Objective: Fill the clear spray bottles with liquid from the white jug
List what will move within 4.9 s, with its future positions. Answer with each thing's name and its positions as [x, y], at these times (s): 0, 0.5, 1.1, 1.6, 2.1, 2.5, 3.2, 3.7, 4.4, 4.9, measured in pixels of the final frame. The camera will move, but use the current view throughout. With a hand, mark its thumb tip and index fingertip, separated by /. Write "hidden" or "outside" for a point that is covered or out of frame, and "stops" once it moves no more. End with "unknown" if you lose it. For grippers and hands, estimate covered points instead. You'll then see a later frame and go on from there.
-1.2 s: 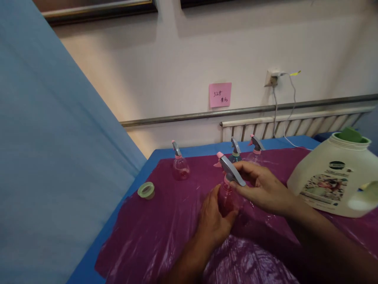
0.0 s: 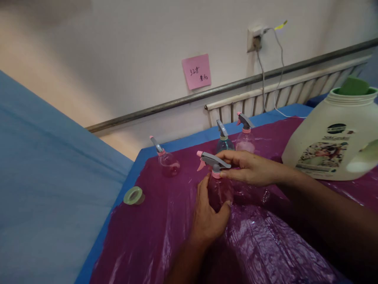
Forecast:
gray and pink spray head: [214, 163] [213, 167] [215, 169] stops
right hand: [216, 179]/[211, 171] [216, 184]/[207, 174] [217, 192]/[205, 164] [221, 184]/[204, 160] [225, 181]/[204, 155] [222, 187]/[204, 154] [224, 184]/[203, 155] stops

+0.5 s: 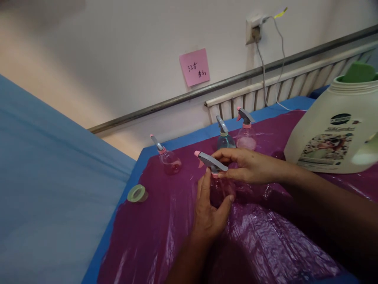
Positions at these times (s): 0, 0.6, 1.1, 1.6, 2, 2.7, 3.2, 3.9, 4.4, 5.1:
right hand: [215, 180]/[206, 170] [217, 187]/[204, 160] [221, 179]/[203, 157] [225, 176]/[203, 151] [222, 183]/[203, 150] [224, 180]/[202, 151] [223, 181]/[202, 151] [224, 180]/[201, 151] [224, 180]/[200, 152] [221, 180]/[207, 148]

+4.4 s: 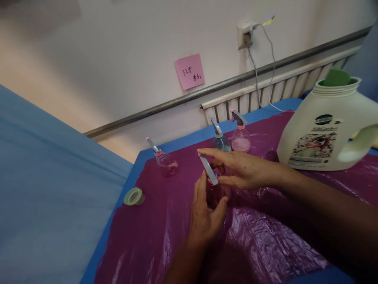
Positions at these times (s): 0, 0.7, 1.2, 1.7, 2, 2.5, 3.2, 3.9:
clear pink spray bottle: [216, 193] [219, 190] [214, 171] [190, 163] [190, 163] [187, 161] stops
gray and pink spray head: [209, 169] [210, 167] [209, 148] [181, 143] [180, 144] [176, 142] stops
clear teal spray bottle: [222, 144] [222, 144] [222, 144] [222, 144] [222, 144] [222, 144] [227, 158] [232, 196]
gray and green spray head: [216, 127] [216, 127] [216, 127] [216, 127] [216, 127] [216, 127] [223, 134] [227, 173]
left hand: [224, 197]/[203, 171] [228, 198]/[200, 173] [229, 198]/[229, 203] [234, 198]/[232, 200] [235, 200]/[233, 201] [232, 199]/[231, 203] [225, 196]/[225, 194] [238, 208]/[220, 178]
right hand: [219, 181]/[195, 154] [215, 181]/[201, 150] [208, 162]/[207, 134] [182, 153]/[179, 141] [183, 153]/[181, 142] [217, 130]/[219, 113] [220, 147]/[221, 134] [227, 195]/[225, 167]

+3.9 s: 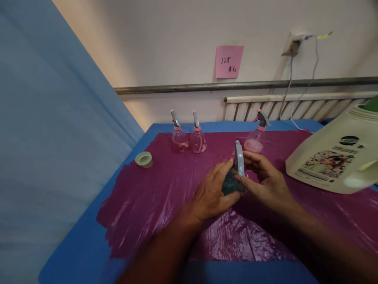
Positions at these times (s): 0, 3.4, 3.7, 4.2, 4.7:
right hand: [235, 176]/[240, 153] [261, 170]/[277, 159] [243, 172]/[246, 162] [237, 177]/[241, 149] [237, 177]/[242, 149]

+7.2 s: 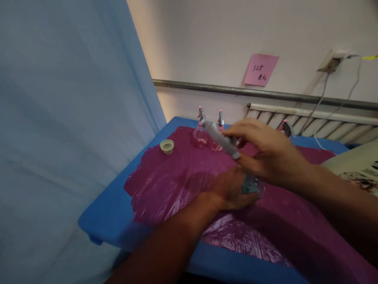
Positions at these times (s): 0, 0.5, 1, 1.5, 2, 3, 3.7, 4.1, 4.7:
white jug with green spout: [357, 166] [357, 166] [357, 166] [357, 166] [357, 166] [357, 166] [370, 167] outside outside
clear teal spray bottle: [251, 185] [257, 172] [252, 176] [247, 180] stops
gray and green spray head: [221, 139] [166, 182] [174, 176] stops
left hand: [265, 199]/[259, 182] [255, 201]/[257, 172] [255, 180]/[248, 168] [227, 155]/[236, 144] [184, 124]/[208, 129] unknown
right hand: [232, 152]/[218, 140] [173, 176]/[171, 178] [207, 165]/[198, 158] [321, 180]/[318, 174] [333, 233]/[325, 228] [371, 258]/[364, 249] outside outside outside

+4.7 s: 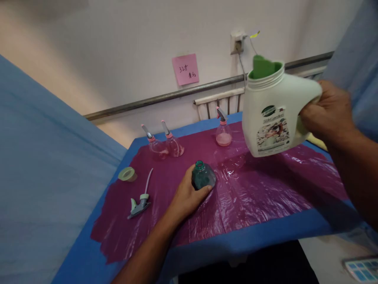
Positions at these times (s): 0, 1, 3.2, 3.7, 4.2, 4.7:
white jug with green spout: [275, 114] hidden [254, 147] stops
clear teal spray bottle: [203, 177] [184, 163] [189, 160] [189, 160] [191, 162] [191, 163]
left hand: [210, 186]/[199, 164] [192, 173]/[178, 151] [182, 173]/[190, 148] stops

